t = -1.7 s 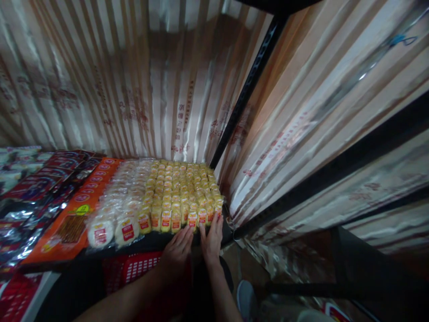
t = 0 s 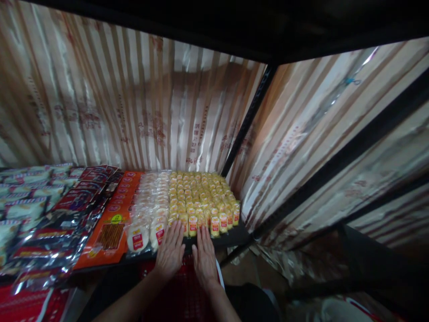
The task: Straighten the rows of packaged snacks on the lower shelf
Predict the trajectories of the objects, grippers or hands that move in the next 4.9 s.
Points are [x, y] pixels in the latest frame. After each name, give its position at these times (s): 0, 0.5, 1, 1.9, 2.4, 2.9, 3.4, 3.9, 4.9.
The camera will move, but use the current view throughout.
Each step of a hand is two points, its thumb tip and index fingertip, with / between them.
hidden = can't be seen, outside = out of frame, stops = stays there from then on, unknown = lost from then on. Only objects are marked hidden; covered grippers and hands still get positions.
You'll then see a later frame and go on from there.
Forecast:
left hand: [182, 243]/[185, 226] [183, 235]/[187, 219] [187, 232]/[195, 219] [188, 185]/[188, 178] [188, 184]/[186, 177] [192, 182]/[191, 177] [201, 183]/[200, 179] [205, 184]/[201, 179] [223, 210]/[221, 199]
right hand: [194, 246]/[199, 230] [209, 239]/[220, 226] [207, 232]/[219, 220] [193, 184]/[195, 178] [192, 181]/[195, 176] [195, 179]/[197, 175] [203, 181]/[206, 176] [206, 181]/[209, 177] [239, 212]/[244, 207]

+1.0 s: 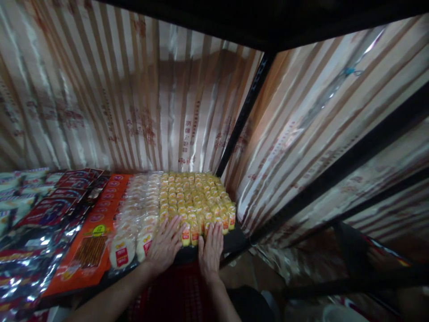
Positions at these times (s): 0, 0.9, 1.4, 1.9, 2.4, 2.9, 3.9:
left hand: [179, 241]/[187, 226] [181, 187]/[181, 180] [181, 186]/[180, 179] [185, 184]/[184, 178] [195, 185]/[194, 180] [199, 185]/[196, 180] [218, 214]/[216, 202]
right hand: [202, 239]/[214, 226] [186, 186]/[188, 179] [185, 183]/[189, 177] [189, 181]/[191, 176] [197, 182]/[200, 177] [201, 183]/[204, 178] [235, 216]/[240, 209]

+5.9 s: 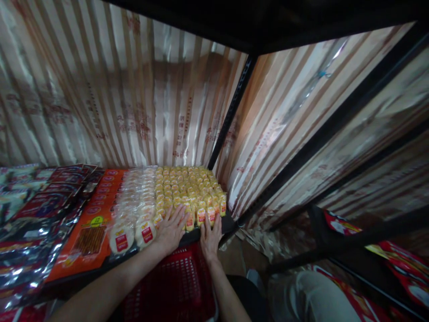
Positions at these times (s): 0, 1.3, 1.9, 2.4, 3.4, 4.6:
left hand: [186, 231]/[190, 215] [199, 232]/[206, 218] [198, 235]/[204, 220] [159, 255]/[162, 233] [159, 242]/[161, 221] [125, 253]/[127, 233]
right hand: [204, 225]/[206, 214] [216, 212]/[227, 207] [213, 209]/[224, 203] [176, 241]/[181, 223] [166, 245]/[173, 228] [136, 252]/[146, 232]

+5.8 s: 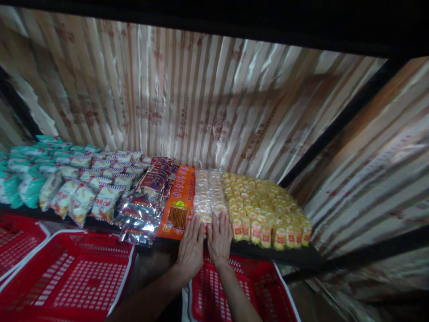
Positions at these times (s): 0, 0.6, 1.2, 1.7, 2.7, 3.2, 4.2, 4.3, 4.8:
white snack bag with striped edges: [50, 191] [50, 191] [50, 191] [50, 191] [50, 191] [51, 185] [55, 184] [54, 184] [49, 188]
left hand: [198, 240]/[205, 224] [191, 243]/[197, 224] [143, 294]/[156, 281] outside outside [50, 203]/[52, 188] [69, 203]/[71, 187] [70, 206]/[75, 193] [80, 207]/[85, 195]
right hand: [210, 226]/[214, 214] [207, 230]/[213, 214] [164, 277]/[178, 250] outside/[141, 300] [40, 232]/[57, 212] [77, 205]/[88, 190] [87, 205]/[96, 189] [92, 204]/[102, 190] [97, 200]/[105, 187]

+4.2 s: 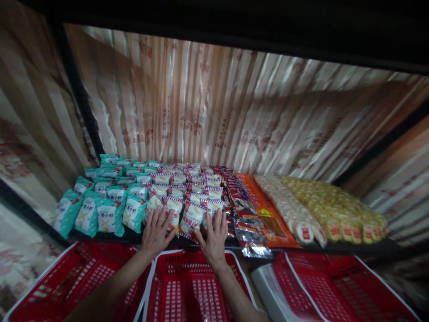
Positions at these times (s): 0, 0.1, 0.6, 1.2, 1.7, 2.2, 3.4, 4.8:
left hand: [173, 228]/[174, 212] [177, 231]/[183, 218] [190, 232]/[194, 218] [194, 228]/[196, 212] [196, 228]/[194, 210] [173, 226]/[166, 211] [135, 235]/[129, 219] [124, 224]/[115, 210]
right hand: [196, 229]/[208, 212] [200, 227]/[214, 212] [200, 222]/[209, 208] [204, 222]/[208, 208] [200, 217]/[205, 202] [194, 219]/[200, 206] [133, 238]/[134, 219] [133, 224]/[133, 208]

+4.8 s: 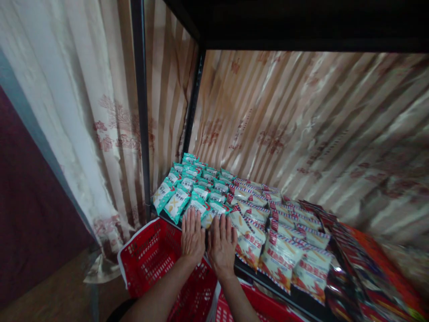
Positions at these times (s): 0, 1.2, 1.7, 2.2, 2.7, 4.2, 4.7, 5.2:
white snack bag with striped edges: [236, 223] [234, 226] [236, 228] [237, 230] [240, 227] [236, 238] stops
left hand: [202, 229]/[199, 212] [213, 237]/[214, 220] [225, 255]/[234, 241] [228, 245]/[236, 232] [230, 245]/[237, 230] unknown
right hand: [211, 233]/[218, 219] [231, 242]/[233, 224] [239, 244]/[243, 227] [237, 204]/[237, 196] [246, 202]/[245, 192] unknown

